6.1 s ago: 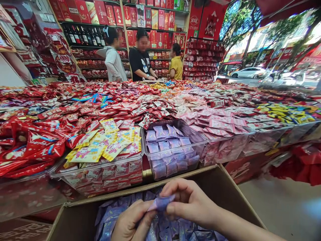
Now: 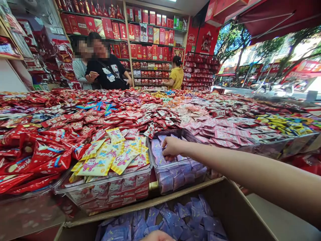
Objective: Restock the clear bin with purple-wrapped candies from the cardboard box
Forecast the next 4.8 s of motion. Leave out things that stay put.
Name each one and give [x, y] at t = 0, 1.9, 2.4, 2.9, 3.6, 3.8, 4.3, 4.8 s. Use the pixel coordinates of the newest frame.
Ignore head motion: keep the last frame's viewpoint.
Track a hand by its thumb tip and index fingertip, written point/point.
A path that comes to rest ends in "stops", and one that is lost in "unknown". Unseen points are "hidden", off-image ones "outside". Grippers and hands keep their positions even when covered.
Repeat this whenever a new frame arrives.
purple-wrapped candy: hidden [167, 204] [172, 201] [178, 207] [190, 240] outside hidden hidden
right hand: [164, 156]/[160, 152] [174, 222]/[170, 208] [182, 204]/[177, 202] [188, 213]/[183, 193] outside/[188, 236] outside unknown

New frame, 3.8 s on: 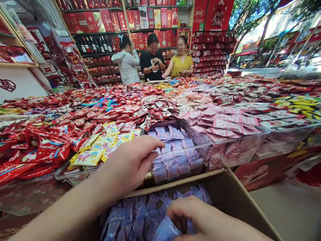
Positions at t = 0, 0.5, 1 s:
left hand: [155, 157]/[164, 154] [155, 157]/[156, 161] [157, 159]/[156, 163]

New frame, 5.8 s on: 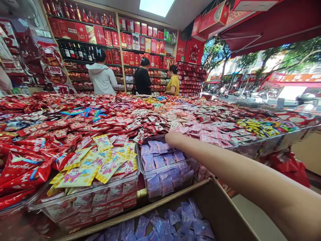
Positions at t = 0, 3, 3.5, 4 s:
right hand: [167, 145]/[168, 141] [155, 150]/[154, 148] [155, 149]/[150, 148] [158, 229]/[154, 225]

